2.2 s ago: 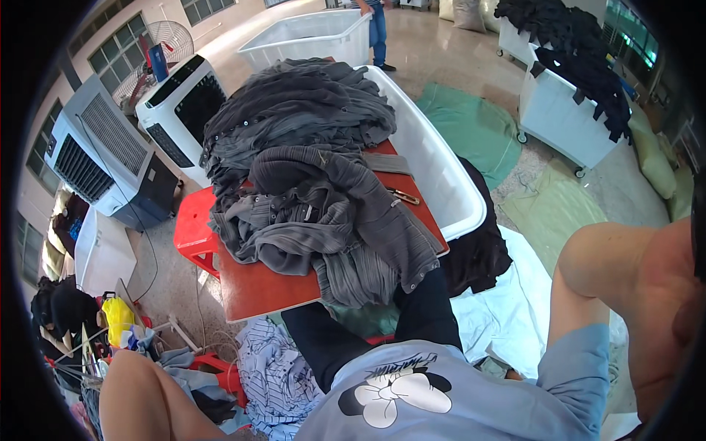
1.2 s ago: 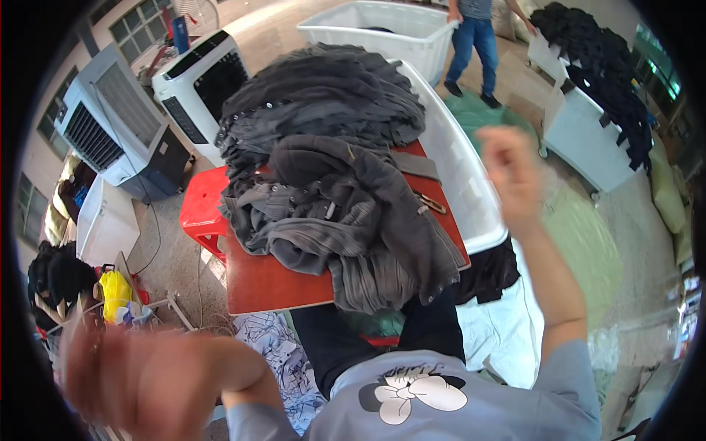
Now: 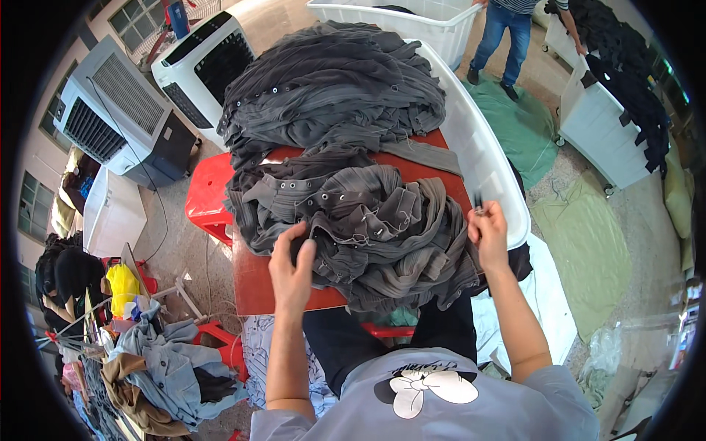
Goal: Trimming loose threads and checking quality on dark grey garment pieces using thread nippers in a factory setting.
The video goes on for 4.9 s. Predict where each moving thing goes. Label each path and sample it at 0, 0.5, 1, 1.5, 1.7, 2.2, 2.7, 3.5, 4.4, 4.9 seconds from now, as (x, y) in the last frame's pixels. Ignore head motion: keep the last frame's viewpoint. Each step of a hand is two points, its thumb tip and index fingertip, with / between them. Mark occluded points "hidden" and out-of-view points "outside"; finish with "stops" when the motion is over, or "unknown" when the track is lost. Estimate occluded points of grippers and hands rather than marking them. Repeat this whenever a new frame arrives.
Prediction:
dark grey ribbed garment with hooks and eyelets: (359, 232) (353, 233) (380, 225) (371, 238) (370, 240) (367, 234) (364, 223) (369, 224) stops
thread nippers: (479, 206) (455, 208) (429, 211) (403, 214) hidden hidden hidden (335, 294) (341, 295) (333, 293)
left hand: (313, 247)/(302, 228) (224, 229)/(228, 220) (282, 252)/(284, 252) (291, 282)/(292, 270) (285, 287)/(284, 278) (272, 284)/(269, 280) (284, 304)/(274, 298) (295, 304)/(285, 289) (306, 303)/(298, 285) (310, 304)/(303, 285)
right hand: (471, 214)/(475, 209) (450, 165)/(447, 161) (517, 126)/(514, 124) (409, 220)/(403, 209) (419, 199)/(421, 194) (364, 220)/(369, 209) (306, 288)/(299, 281) (329, 300)/(322, 284) (338, 303)/(339, 285) (336, 302)/(337, 287)

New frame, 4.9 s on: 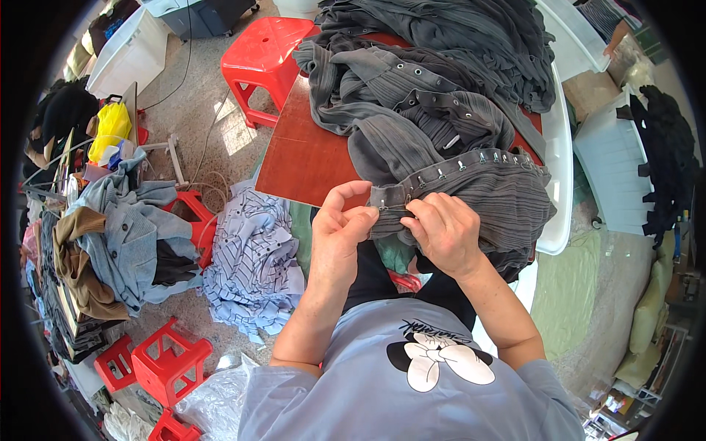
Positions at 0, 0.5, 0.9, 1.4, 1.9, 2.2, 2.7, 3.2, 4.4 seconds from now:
thread nippers: (408, 209) (433, 196) (437, 199) (393, 205) (441, 188) (445, 188) (433, 190) (425, 192) (427, 209)
left hand: (372, 211)/(367, 185) (323, 207)/(319, 178) (371, 195)/(371, 180) (361, 201)/(360, 178) (375, 198)/(379, 183) (396, 194)/(396, 185) (403, 188)/(402, 182) (384, 179)/(383, 181) (337, 169)/(336, 159)
right hand: (402, 221)/(414, 204) (425, 201)/(427, 191) (427, 204)/(429, 191) (394, 208)/(388, 197) (425, 188)/(426, 185) (432, 190)/(433, 183) (431, 199)/(441, 186) (425, 200)/(435, 188) (430, 215)/(437, 204)

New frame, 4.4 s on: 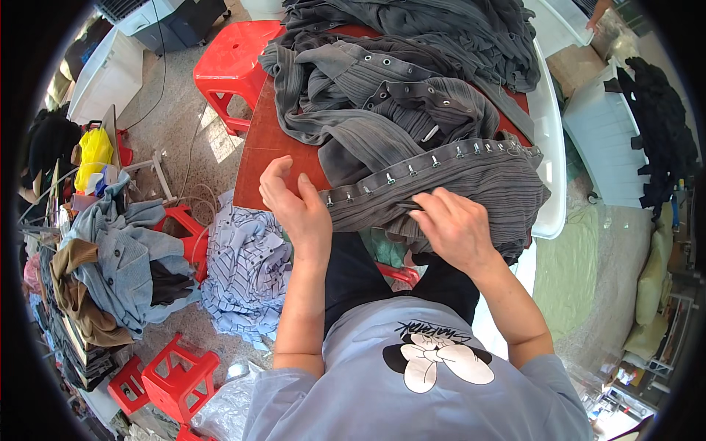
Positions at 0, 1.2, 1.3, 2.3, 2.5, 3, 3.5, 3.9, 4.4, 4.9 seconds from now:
thread nippers: (410, 206) (413, 185) (413, 185) (404, 194) (400, 191) (397, 192) (451, 185) (439, 188) stops
left hand: (312, 173)/(309, 163) (392, 185)/(392, 182) (392, 185)/(392, 182) (376, 180)/(379, 181) (378, 182)/(381, 182) (382, 186)/(385, 188) (415, 182)/(414, 169) (414, 191)/(410, 187) (417, 191)/(411, 182) (407, 177)/(404, 174)
right hand: (415, 212)/(421, 200) (415, 194)/(425, 182) (415, 195)/(425, 183) (409, 203)/(417, 191) (406, 202)/(416, 192) (402, 202)/(413, 191) (451, 191)/(458, 183) (443, 197)/(451, 186) stops

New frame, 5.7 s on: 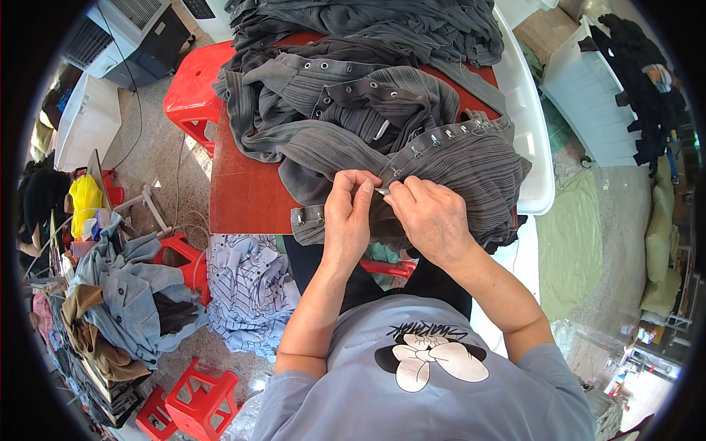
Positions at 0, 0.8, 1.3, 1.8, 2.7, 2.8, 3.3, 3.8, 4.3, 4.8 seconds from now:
thread nippers: (384, 192) (430, 169) (426, 169) (423, 164) (402, 172) (406, 173) (440, 180) (420, 192) (429, 178) (404, 182)
left hand: (366, 181)/(368, 182) (395, 167)/(395, 163) (397, 162)/(395, 158) (391, 160)/(391, 157) (379, 155)/(382, 157) (370, 154)/(374, 154) (346, 210)/(345, 196) (387, 188)/(385, 175) (390, 175)/(386, 173) (378, 170)/(379, 173)
right hand: (391, 201)/(398, 190) (434, 177)/(442, 166) (430, 177)/(440, 164) (427, 173)/(437, 165) (410, 181)/(421, 176) (416, 182)/(425, 176) (438, 190)/(444, 176) (423, 201)/(426, 188) (430, 186)/(438, 169) (410, 192)/(416, 170)

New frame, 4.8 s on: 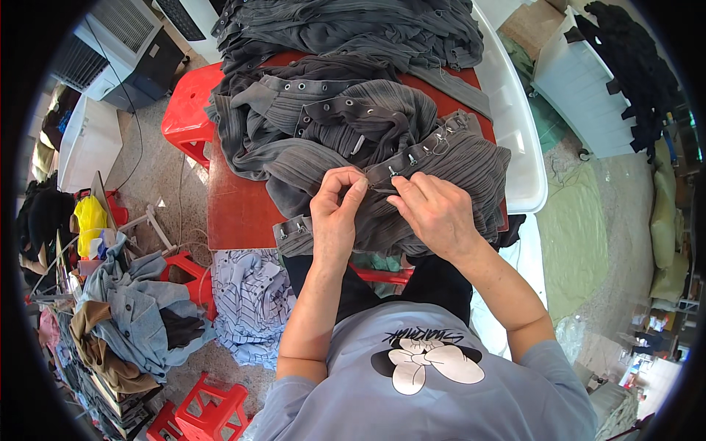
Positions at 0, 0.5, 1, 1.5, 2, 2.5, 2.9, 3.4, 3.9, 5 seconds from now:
dark grey ribbed garment with hooks and eyelets: (364, 162) (366, 162) (365, 154) (378, 153) (382, 156) (381, 154) (387, 161) (398, 162) (383, 171) (358, 180)
thread nippers: (387, 192) (391, 192) (432, 175) (417, 172) (403, 178) (395, 175) (412, 189) (417, 210) hidden hidden
left hand: (362, 182)/(364, 185) (341, 176)/(344, 176) (403, 175)/(400, 165) (389, 174)/(386, 172) (376, 165)/(378, 166) (377, 163)/(379, 163) (377, 159)/(376, 148) (402, 169)/(400, 162) (396, 215)/(395, 208) (228, 184)/(228, 172)
right hand: (394, 201)/(398, 179) (397, 201)/(401, 184) (436, 184)/(443, 173) (421, 181)/(431, 168) (409, 188)/(417, 175) (401, 186)/(409, 171) (415, 201)/(420, 189) (415, 227)/(421, 208) (432, 225)/(442, 195) (482, 169)/(481, 163)

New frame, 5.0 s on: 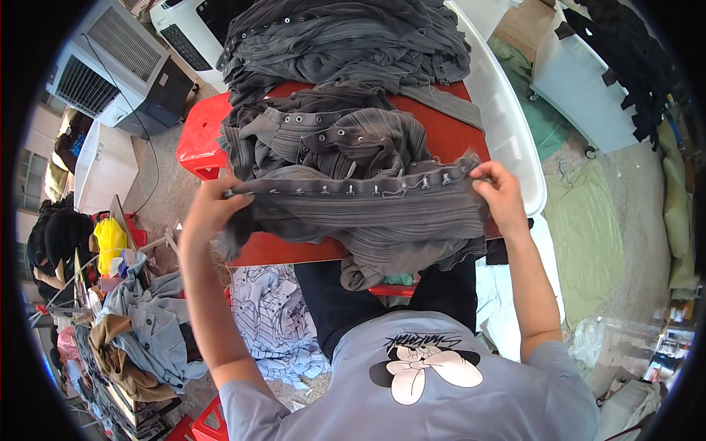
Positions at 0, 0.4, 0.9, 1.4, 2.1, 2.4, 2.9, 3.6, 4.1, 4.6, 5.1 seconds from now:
dark grey ribbed garment with hooks and eyelets: (359, 198) (372, 194) (369, 195) (374, 194) (370, 192) (372, 195) (373, 196) (361, 192) (364, 191) (381, 188) (383, 188)
thread nippers: hidden (430, 192) hidden hidden (388, 192) (388, 194) (383, 195) (365, 194) (396, 180) (403, 189) (409, 197)
left hand: (243, 206)/(243, 195) (375, 199)/(378, 181) (369, 211)/(359, 183) (367, 194)/(368, 190) (364, 187)/(363, 190) (368, 189)/(365, 193) (368, 190)/(365, 194) (350, 180)/(355, 185) (322, 172)/(322, 173) (384, 197)/(384, 190) (388, 201)/(384, 186)
right hand: (476, 179)/(475, 173) (431, 199)/(423, 174) (536, 124)/(533, 126) (500, 151)/(501, 138) (390, 199)/(396, 183) (391, 204)/(398, 188) (390, 205)/(396, 194) (371, 203)/(380, 195) (401, 186)/(404, 177) (465, 165)/(467, 160) (413, 207)/(420, 192)

